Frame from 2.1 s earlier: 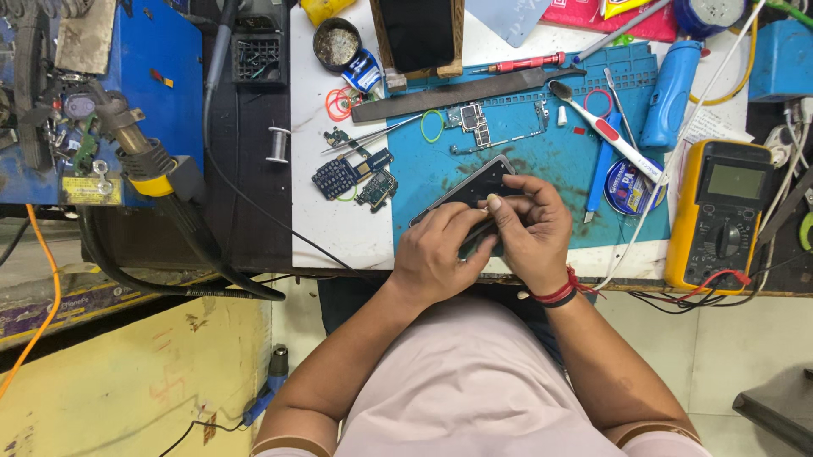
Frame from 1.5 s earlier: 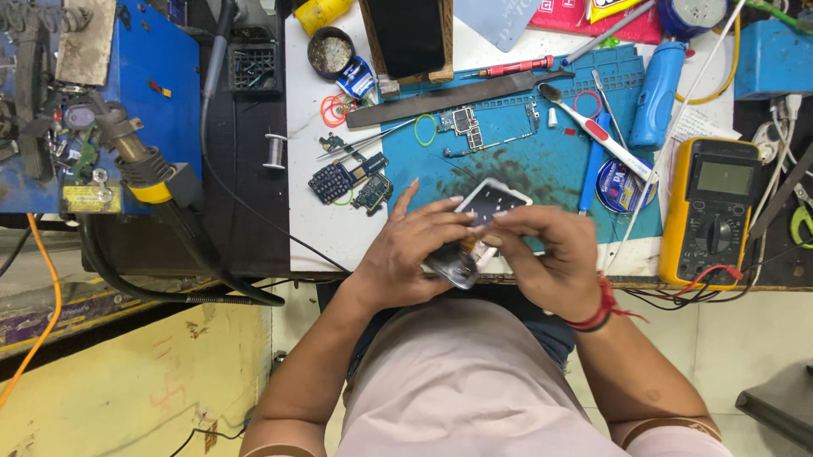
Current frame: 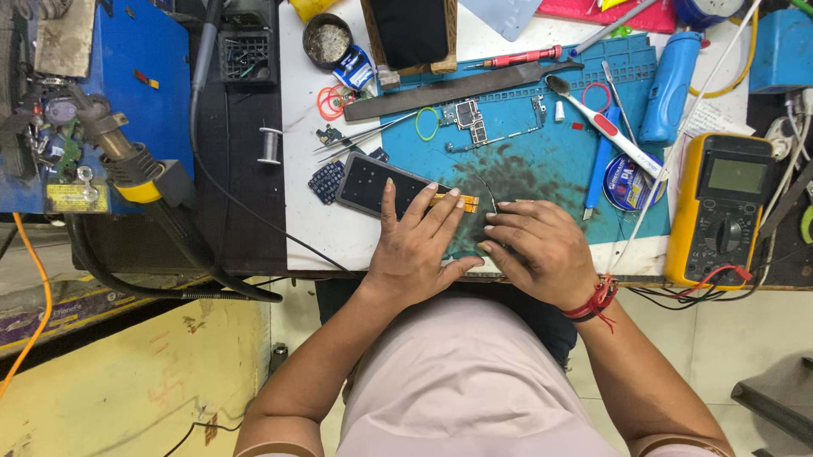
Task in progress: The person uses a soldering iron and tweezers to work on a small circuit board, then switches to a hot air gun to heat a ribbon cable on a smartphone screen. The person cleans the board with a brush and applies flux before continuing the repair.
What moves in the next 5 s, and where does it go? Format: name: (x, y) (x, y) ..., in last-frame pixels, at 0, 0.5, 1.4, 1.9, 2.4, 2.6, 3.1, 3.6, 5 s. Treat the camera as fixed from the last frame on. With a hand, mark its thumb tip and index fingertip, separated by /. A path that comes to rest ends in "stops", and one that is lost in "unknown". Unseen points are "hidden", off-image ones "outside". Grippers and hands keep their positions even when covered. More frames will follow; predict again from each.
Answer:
smartphone screen with orange ribbon cable: (396, 193) (395, 195) (400, 186) (395, 174) (395, 176) (394, 176) (393, 173) (397, 190) (397, 190)
small flat metal file: (788, 201) (788, 201) outside (677, 175) (482, 195) (473, 197) stops
black hot air gun with yellow collar: (142, 189) (142, 189) (142, 189) (142, 189) (142, 189) (142, 189) (142, 189) (142, 189) (413, 282)
left hand: (477, 261)/(457, 203) (477, 263)/(459, 209) (441, 235)/(461, 210) (440, 231)/(460, 207) (446, 268)/(460, 206) (455, 273)/(456, 203) (447, 259)/(441, 210) (204, 266)/(172, 261) (381, 378)/(375, 305)
right hand: (486, 246)/(491, 228) (473, 245)/(473, 203) (794, 190)/outside (768, 210)/(766, 201) (496, 202)/(477, 190) (491, 214)/(470, 196) (506, 219)/(500, 207) (490, 238)/(492, 231) (419, 336)/(403, 332)

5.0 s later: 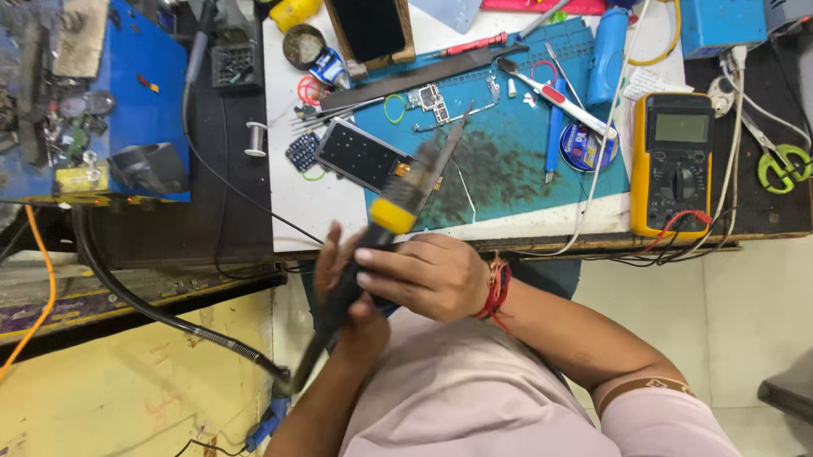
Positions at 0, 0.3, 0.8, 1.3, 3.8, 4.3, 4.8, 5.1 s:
black hot air gun with yellow collar: (387, 226) (254, 245) (303, 266) (307, 272) (351, 267) (346, 264) stops
steel tweezers: (343, 112) (343, 112) (343, 112) (345, 106) hidden hidden hidden (566, 98)
left hand: (357, 312)/(355, 254) (210, 335)/(211, 291) (203, 336)/(225, 297) (194, 358)/(226, 301) (252, 339)/(279, 290) (248, 334)/(274, 286) stops
right hand: (396, 283)/(378, 270) (410, 124)/(408, 106) (380, 108)/(389, 102) (376, 105)/(389, 93) unknown

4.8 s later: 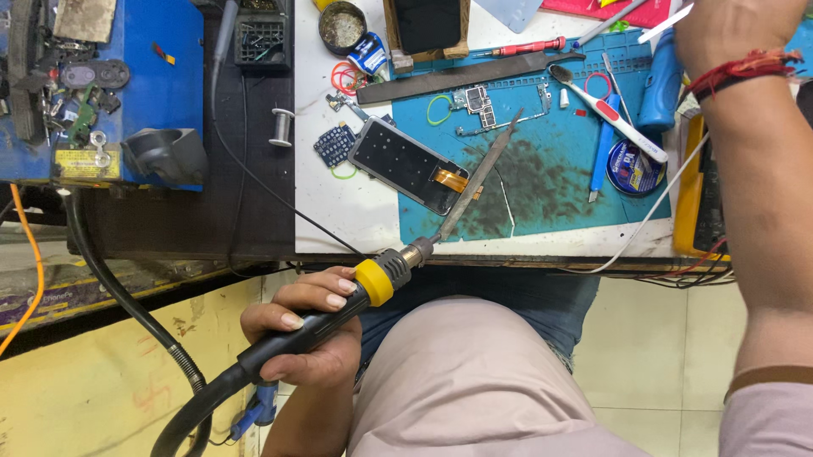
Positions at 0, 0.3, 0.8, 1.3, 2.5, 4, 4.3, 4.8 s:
black hot air gun with yellow collar: (370, 284) (368, 283) (373, 287) (363, 290) (391, 244) (450, 148) stops
steel tweezers: hidden (614, 114) (505, 249) (498, 255) (558, 236) (546, 232) stops
round blue tin of white flux: hidden (596, 65) (547, 150) stops
left hand: (269, 371)/(293, 313) (266, 370)/(291, 312) (267, 382)/(295, 315) (253, 390)/(281, 321) (397, 224)/(385, 240) (469, 106)/(449, 123) (474, 110)/(454, 124) (477, 109)/(457, 126)

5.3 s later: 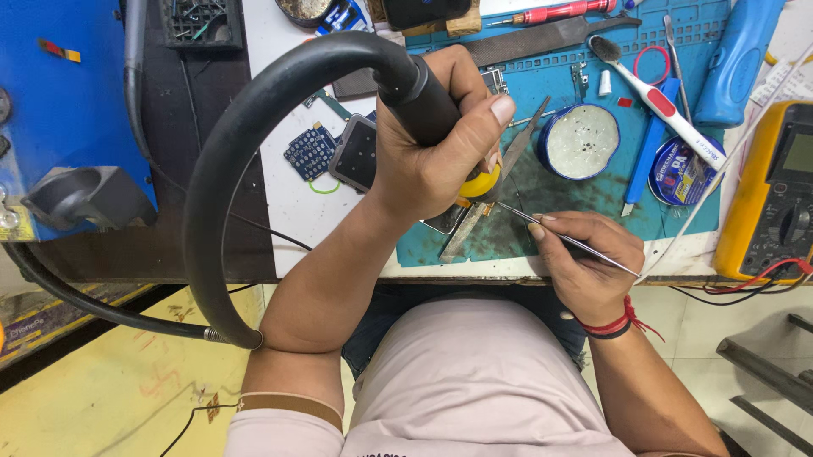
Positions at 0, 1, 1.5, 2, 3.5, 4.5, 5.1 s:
black hot air gun with yellow collar: (464, 159) (465, 160) (479, 174) (478, 173) (474, 172) (474, 164) (473, 165)
left hand: (503, 108)/(471, 137) (505, 108)/(475, 135) (523, 132)/(486, 158) (527, 126)/(488, 152) (522, 122)/(485, 145) (515, 115)/(483, 141) (515, 115)/(480, 142)

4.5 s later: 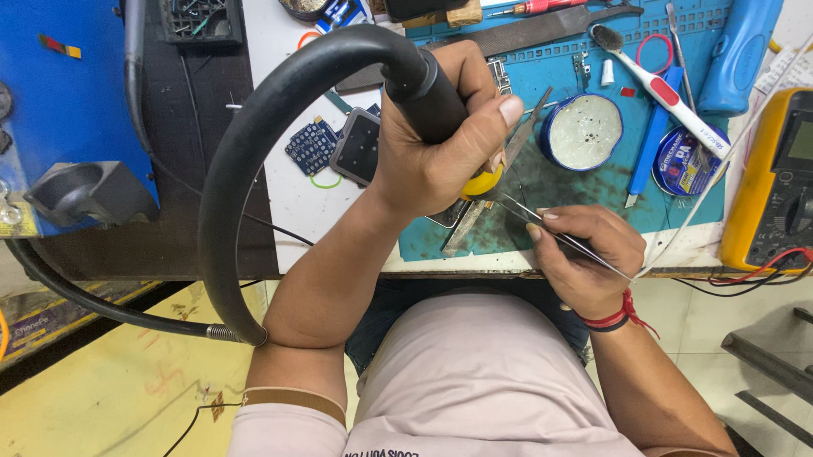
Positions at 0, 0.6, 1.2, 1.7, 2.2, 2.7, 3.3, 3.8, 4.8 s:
black hot air gun with yellow collar: (469, 156) (468, 157) (467, 157) (467, 156) (433, 143) (443, 153) (462, 161) stops
steel tweezers: (567, 237) (564, 237) (565, 237) (566, 237) (568, 233) (589, 234) (562, 243) stops
left hand: (509, 106)/(478, 133) (509, 106)/(475, 134) (509, 107)/(473, 136) (507, 107)/(473, 138) (442, 73)/(420, 105) (473, 92)/(442, 114) (506, 112)/(474, 135) stops
right hand: (537, 226)/(550, 221) (535, 226)/(548, 219) (536, 226)/(548, 220) (537, 224)/(549, 219) (539, 221)/(554, 212) (564, 219)/(580, 216) (532, 231)/(547, 225) stops

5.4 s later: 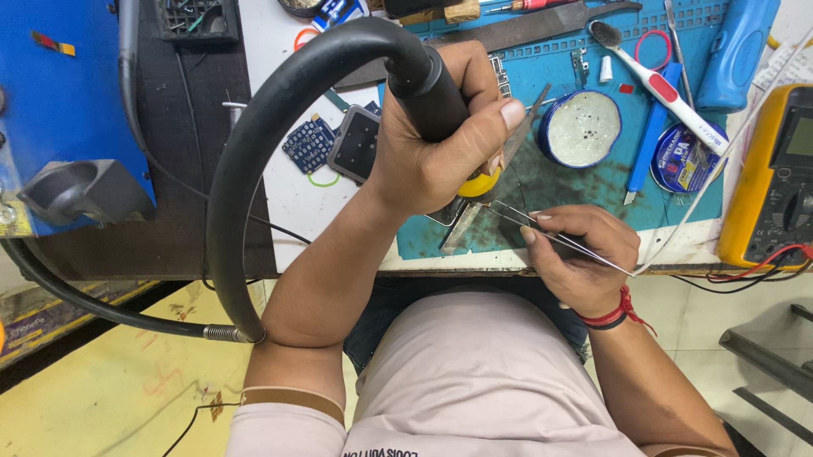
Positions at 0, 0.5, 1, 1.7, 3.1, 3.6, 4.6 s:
black hot air gun with yellow collar: (466, 157) (467, 158) (447, 147) (466, 157) stops
left hand: (512, 109)/(478, 134) (513, 112)/(477, 138) (477, 88)/(449, 112) (510, 110)/(478, 134) stops

